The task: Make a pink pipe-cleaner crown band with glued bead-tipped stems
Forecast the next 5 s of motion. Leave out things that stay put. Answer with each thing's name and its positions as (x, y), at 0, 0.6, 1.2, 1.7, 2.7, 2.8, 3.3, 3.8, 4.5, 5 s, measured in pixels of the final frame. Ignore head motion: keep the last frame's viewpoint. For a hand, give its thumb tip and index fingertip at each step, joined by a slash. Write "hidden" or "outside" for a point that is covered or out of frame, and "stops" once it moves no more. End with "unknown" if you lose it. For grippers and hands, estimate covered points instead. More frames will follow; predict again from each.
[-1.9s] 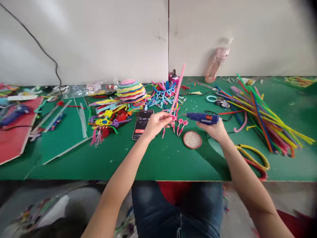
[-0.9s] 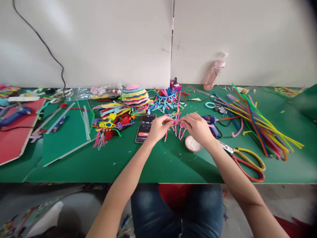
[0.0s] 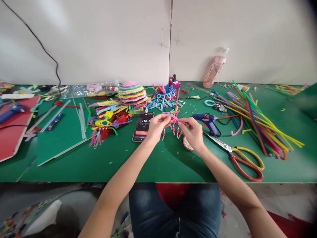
left hand: (173, 117)/(171, 117) (176, 128)/(176, 130) (175, 124)/(174, 125) (174, 121)/(174, 122) (174, 120)/(173, 120) (174, 120)/(173, 120) (176, 120)/(174, 120) (180, 121)/(179, 121) (179, 122)/(179, 123) (177, 124)/(179, 122)

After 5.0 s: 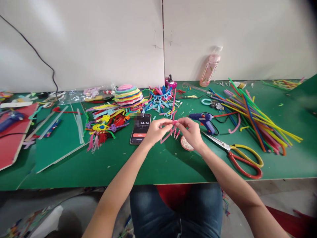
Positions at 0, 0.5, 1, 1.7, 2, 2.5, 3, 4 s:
left hand: (173, 125)/(175, 122) (173, 125)/(173, 125) (154, 109)/(151, 113) (178, 125)/(176, 124) (177, 125)/(177, 124) (170, 122)/(171, 122) (175, 128)/(177, 128) (173, 123)/(173, 124)
right hand: (176, 123)/(175, 125) (174, 127)/(174, 128) (174, 126)/(174, 127) (178, 122)/(179, 122) (177, 123)/(177, 124) (182, 120)/(186, 114) (179, 129)/(180, 127) (186, 121)/(196, 117)

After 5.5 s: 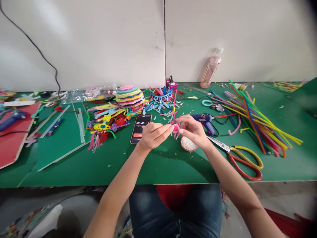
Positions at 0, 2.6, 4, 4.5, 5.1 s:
pink pipe cleaner: (176, 128) (166, 117) (169, 120) (169, 117) (167, 115)
large scissors with red and yellow handles: (233, 153) (203, 150) (203, 149) (203, 145) (218, 146)
left hand: (169, 129)/(175, 129) (165, 117)/(166, 115) (169, 123)/(166, 122) (168, 120)/(165, 120) (167, 118)/(166, 119)
right hand: (178, 130)/(175, 123) (213, 149)/(208, 147) (208, 152)/(200, 162) (204, 148)/(202, 158) (221, 150)/(225, 145)

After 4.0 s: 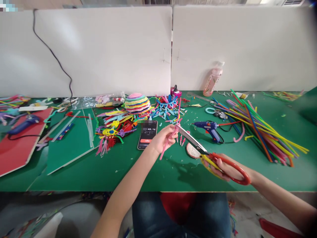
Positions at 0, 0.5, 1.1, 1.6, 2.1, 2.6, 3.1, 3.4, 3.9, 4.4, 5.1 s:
pink pipe cleaner: (176, 127) (176, 125) (174, 122) (182, 128) (182, 130) (181, 133) (182, 133) (183, 131) (184, 132) (182, 131) (170, 131)
large scissors with red and yellow handles: (211, 156) (210, 152) (223, 153) (229, 154) stops
left hand: (177, 130)/(173, 129) (175, 127)/(172, 127) (174, 125)/(172, 126) (182, 131)/(181, 133) (182, 133)/(180, 135) (184, 136)/(183, 133) (181, 127)/(183, 133) (184, 134)/(183, 132) (183, 135)/(183, 131) (180, 135)/(182, 130) (155, 115)/(157, 130)
right hand: (216, 159)/(207, 169) (211, 155)/(209, 165) (226, 157)/(231, 153) (182, 128)/(181, 130) (185, 132)/(182, 131) (184, 134)/(180, 132) (184, 134)/(183, 132) (186, 132)/(185, 132) (187, 130)/(186, 128) (184, 134)/(188, 132) (177, 133)/(173, 131)

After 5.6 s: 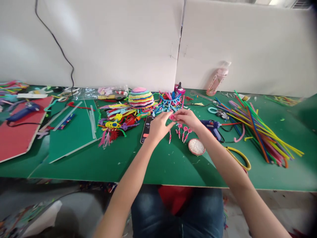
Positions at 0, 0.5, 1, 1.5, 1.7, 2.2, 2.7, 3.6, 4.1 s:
pink pipe cleaner: (173, 117) (183, 129) (185, 132) (184, 130) (184, 130) (183, 131) (185, 133) (187, 128) (187, 129)
left hand: (173, 122)/(173, 113) (184, 132)/(186, 127) (185, 135)/(186, 133) (186, 133)/(185, 128) (186, 134)/(186, 127) (185, 134)/(184, 132) (187, 136)/(185, 134) (186, 129)/(187, 128) (186, 131)/(188, 127)
right hand: (173, 116)/(174, 116) (183, 129)/(188, 126) (185, 132)/(190, 128) (192, 122)/(187, 124) (186, 129)/(186, 126) (186, 131)/(189, 126) (187, 133)/(189, 128) (187, 129)/(186, 127) (194, 133)/(193, 131)

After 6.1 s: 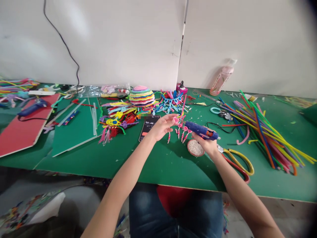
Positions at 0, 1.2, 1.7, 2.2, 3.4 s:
blue hot glue gun: hidden (202, 133) (198, 132) (216, 123) (217, 125)
pink pipe cleaner: (177, 120) (176, 121) (177, 122) (159, 109) (168, 115)
short twisted pink pipe-cleaner stem: (169, 138) (169, 138) (169, 138) (169, 138) (176, 122)
left hand: (177, 121)/(177, 117) (177, 122)/(176, 120) (179, 124)/(177, 121) (162, 108)/(159, 107) (168, 115)/(167, 113)

